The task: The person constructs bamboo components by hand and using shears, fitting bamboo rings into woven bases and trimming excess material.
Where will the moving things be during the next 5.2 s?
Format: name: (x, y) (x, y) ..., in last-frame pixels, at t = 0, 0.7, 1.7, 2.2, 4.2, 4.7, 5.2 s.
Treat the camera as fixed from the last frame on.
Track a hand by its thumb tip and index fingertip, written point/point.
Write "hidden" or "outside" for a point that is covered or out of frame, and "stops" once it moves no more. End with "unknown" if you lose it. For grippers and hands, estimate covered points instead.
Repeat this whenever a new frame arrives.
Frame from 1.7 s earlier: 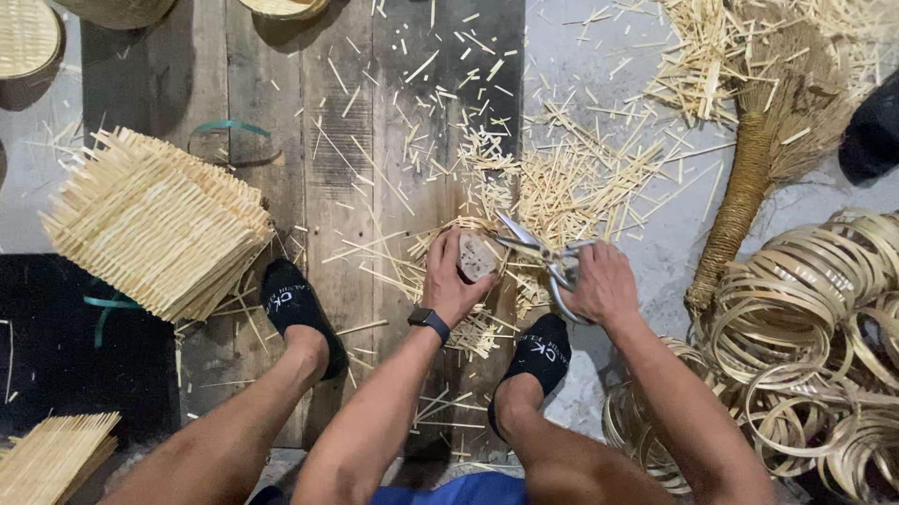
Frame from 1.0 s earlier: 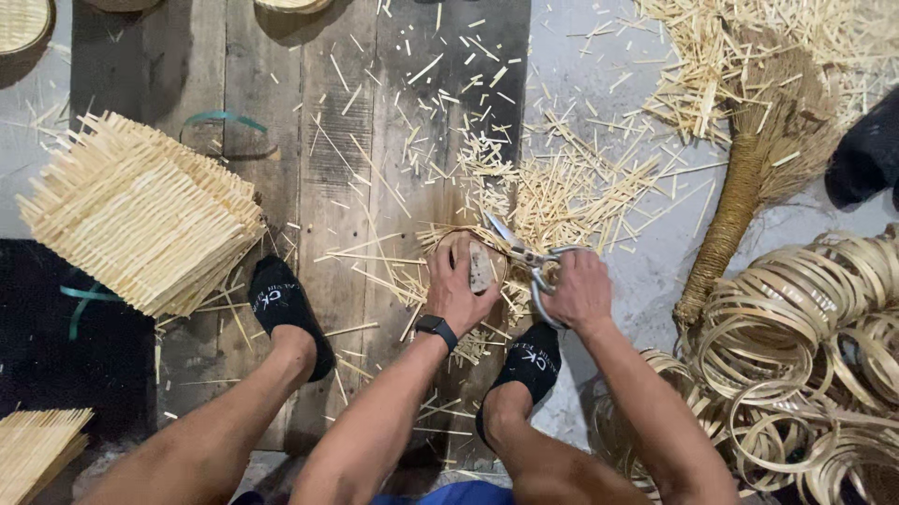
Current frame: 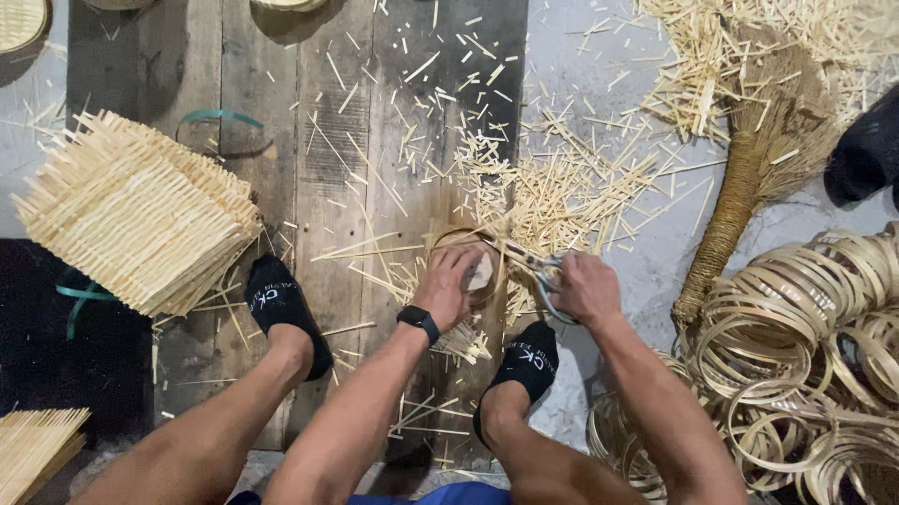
metal shears: (534, 264) (528, 262) (526, 265) (589, 329) hidden hidden (599, 234)
round wooden mold block: (476, 268) (470, 259) (471, 268) (466, 268) hidden hidden (504, 287)
small round bamboo tray: (468, 257) (464, 253) (464, 267) (466, 272) hidden hidden (440, 262)
left hand: (463, 293)/(478, 249) (480, 291)/(489, 262) (457, 292)/(482, 252) (458, 246)/(445, 232) (428, 282)/(431, 293) (391, 287)/(402, 291) (409, 232)/(418, 233)
right hand: (552, 283)/(567, 267) (533, 282)/(560, 265) (533, 278)/(547, 261) (595, 340)/(597, 340) (439, 248)/(437, 254) unknown

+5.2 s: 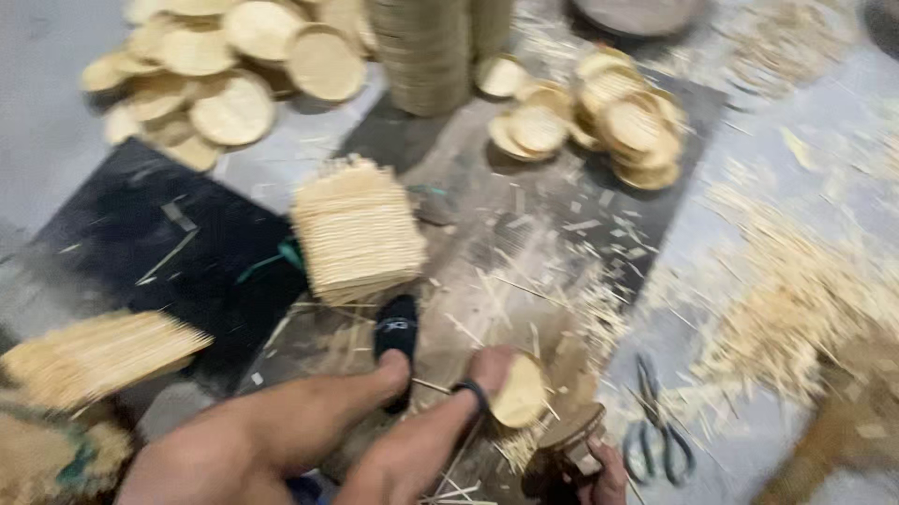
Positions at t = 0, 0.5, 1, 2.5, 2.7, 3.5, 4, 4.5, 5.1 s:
round wooden mold block: (573, 435) (582, 470) (562, 427) hidden hidden hidden hidden hidden hidden
small round bamboo tray: (517, 390) (537, 310) (566, 152) stops
square woven bamboo mat: (105, 356) (105, 356) (105, 356) (551, 386) (548, 390) (549, 384) (567, 392) stops
left hand: (512, 349)/(516, 354) (512, 295)/(512, 299) (554, 408)/(548, 407) (508, 372)/(498, 363) (504, 374)/(495, 365) (494, 354)/(475, 333) (482, 339)/(468, 322) (496, 329)/(484, 312) (553, 354)/(548, 342)
right hand: (599, 436)/(584, 426) (593, 470)/(589, 460) (607, 450)/(591, 428) (574, 420)/(580, 415) (571, 421)/(577, 416) (694, 488)/(705, 488) outside outside outside

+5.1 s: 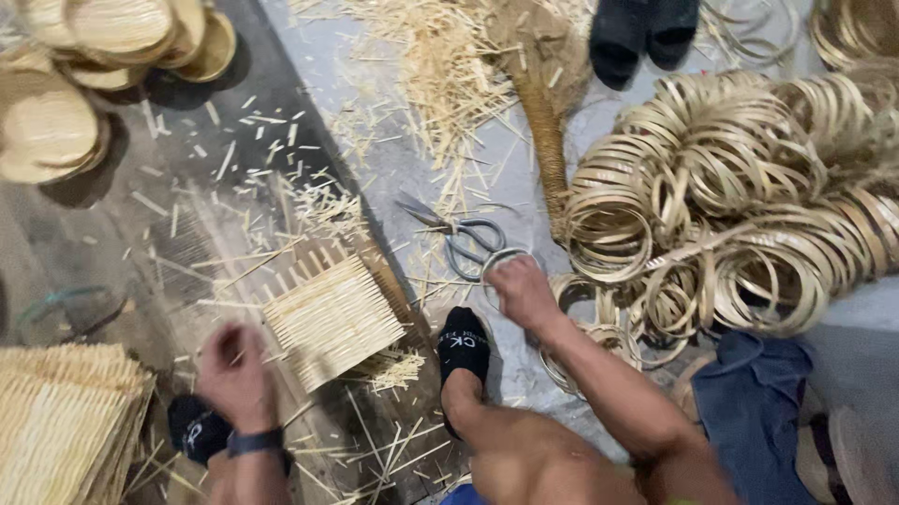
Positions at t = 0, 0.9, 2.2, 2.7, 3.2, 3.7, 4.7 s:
square woven bamboo mat: (330, 318) (330, 318) (330, 318) (330, 318) (330, 318) (330, 318) (337, 296)
bamboo ring: (511, 278) (375, 388) (261, 350) (319, 325) (315, 310) (331, 308) (340, 299)
bamboo ring: (511, 278) (480, 292) stops
left hand: (253, 327)/(241, 321) (300, 280)/(341, 329) (250, 313)/(247, 308) (281, 333)/(273, 328) (279, 323)/(271, 321) (295, 321)/(283, 317) (308, 277)/(305, 268)
right hand: (496, 287)/(488, 283) (342, 341)/(321, 335) (367, 293)/(373, 294) (341, 298)/(344, 290) (341, 285)/(346, 276) (356, 284)/(361, 277) (346, 325)/(351, 339)

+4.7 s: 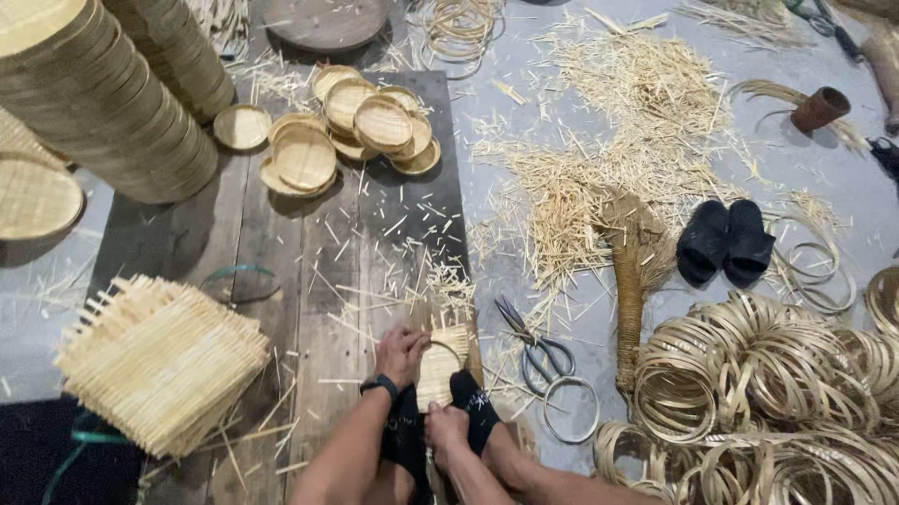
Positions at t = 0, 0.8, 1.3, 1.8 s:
square woven bamboo mat: (441, 368) (433, 369) (423, 378) (427, 374)
left hand: (428, 342)/(427, 335) (424, 338)/(419, 346) (394, 349)/(390, 353) (408, 342)/(405, 342)
right hand: (429, 401)/(428, 415) (445, 348)/(452, 353) (401, 340)/(417, 342) (519, 305)/(524, 302)

